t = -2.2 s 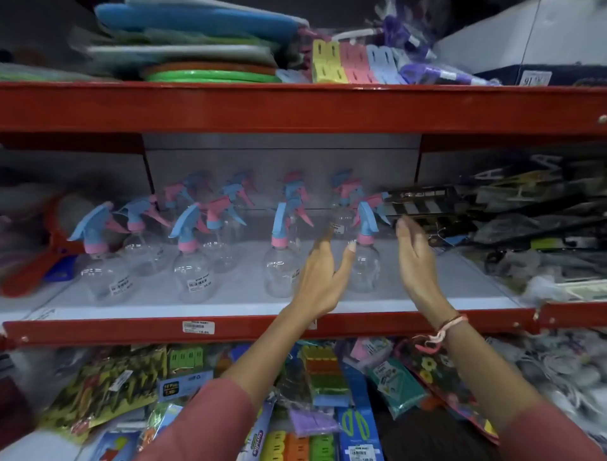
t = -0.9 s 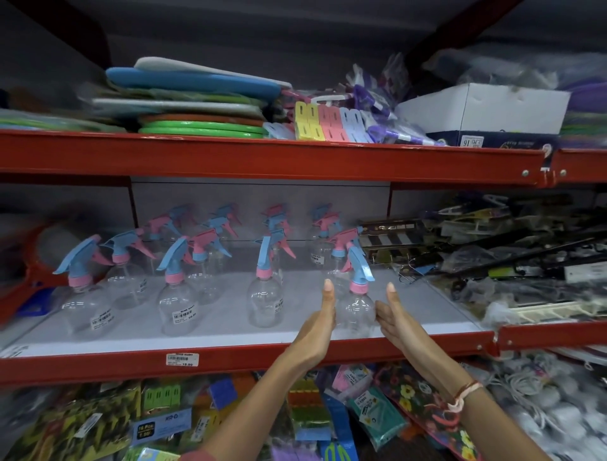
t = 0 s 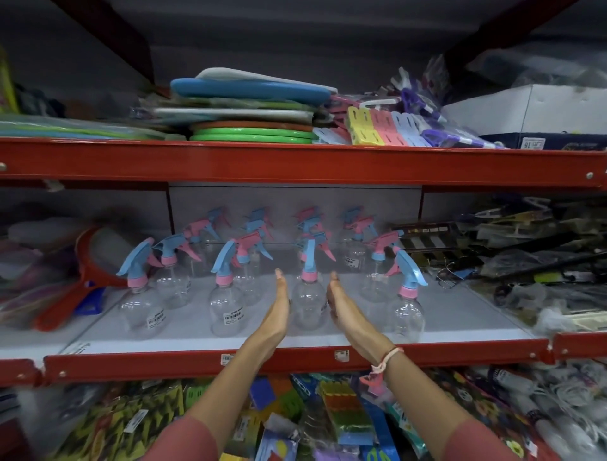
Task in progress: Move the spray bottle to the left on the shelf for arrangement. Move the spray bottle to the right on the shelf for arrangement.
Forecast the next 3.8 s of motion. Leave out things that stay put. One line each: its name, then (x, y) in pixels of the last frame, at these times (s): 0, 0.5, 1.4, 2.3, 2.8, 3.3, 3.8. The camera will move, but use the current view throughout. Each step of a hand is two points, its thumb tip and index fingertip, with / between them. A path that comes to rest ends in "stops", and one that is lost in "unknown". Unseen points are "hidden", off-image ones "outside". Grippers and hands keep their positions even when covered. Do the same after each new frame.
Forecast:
clear spray bottle with blue and pink trigger: (308, 289) (314, 303) stops
clear spray bottle with blue and pink trigger: (226, 293) (226, 293) (221, 294) (218, 306) stops
clear spray bottle with blue and pink trigger: (141, 295) (141, 295) (141, 295) (141, 295) (138, 294) (130, 308) (131, 309)
left hand: (282, 271)/(283, 279) (286, 282)/(296, 299) (170, 276)/(193, 282) (104, 303)/(145, 311) (85, 281)/(123, 288) (69, 292)/(130, 302) (60, 295)/(109, 311)
right hand: (330, 270)/(327, 278) (341, 287)/(329, 302) (226, 280)/(237, 283) (216, 313)/(197, 323) (130, 290)/(148, 292) (119, 304)/(143, 322) (142, 282)/(158, 290)

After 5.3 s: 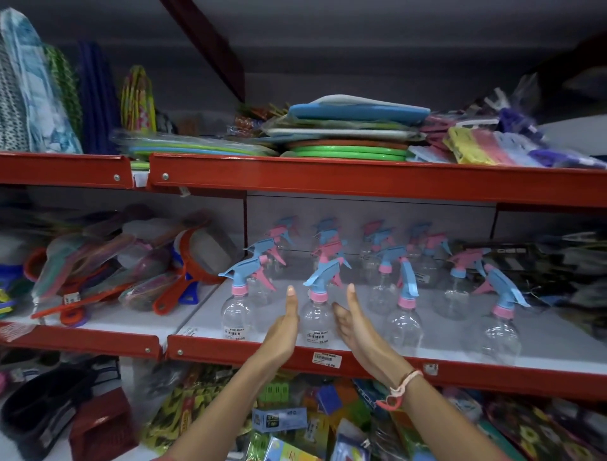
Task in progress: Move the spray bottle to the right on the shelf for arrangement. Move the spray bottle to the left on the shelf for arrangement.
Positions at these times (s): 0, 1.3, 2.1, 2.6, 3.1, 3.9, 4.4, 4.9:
clear spray bottle with blue and pink trigger: (501, 323) (501, 323) (501, 323) (501, 323) (507, 324) (525, 329) (525, 329) (511, 323)
left hand: (295, 284)/(300, 305) (399, 302)/(396, 322) (395, 294)/(380, 297) (463, 319)/(470, 329) (511, 309)/(485, 320) (450, 280)/(457, 290) (474, 304)/(476, 307) (518, 300)/(513, 334)
right hand: (348, 287)/(335, 299) (431, 286)/(400, 297) (449, 304)/(421, 309) (564, 317)/(529, 317) (558, 304)/(508, 317) (555, 275)/(516, 277) (561, 285)/(535, 286) (533, 310)/(508, 329)

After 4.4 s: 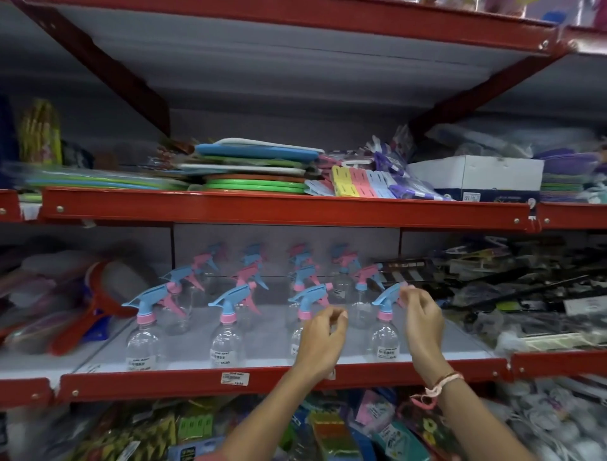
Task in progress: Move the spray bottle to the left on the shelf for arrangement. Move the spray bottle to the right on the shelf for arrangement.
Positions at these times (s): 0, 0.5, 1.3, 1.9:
left hand: (346, 310)/(351, 313) (378, 304)/(379, 333) (229, 336)/(245, 341) (193, 324)/(209, 328)
right hand: (410, 289)/(395, 292) (405, 312)/(393, 331) (296, 332)/(285, 336) (237, 328)/(244, 328)

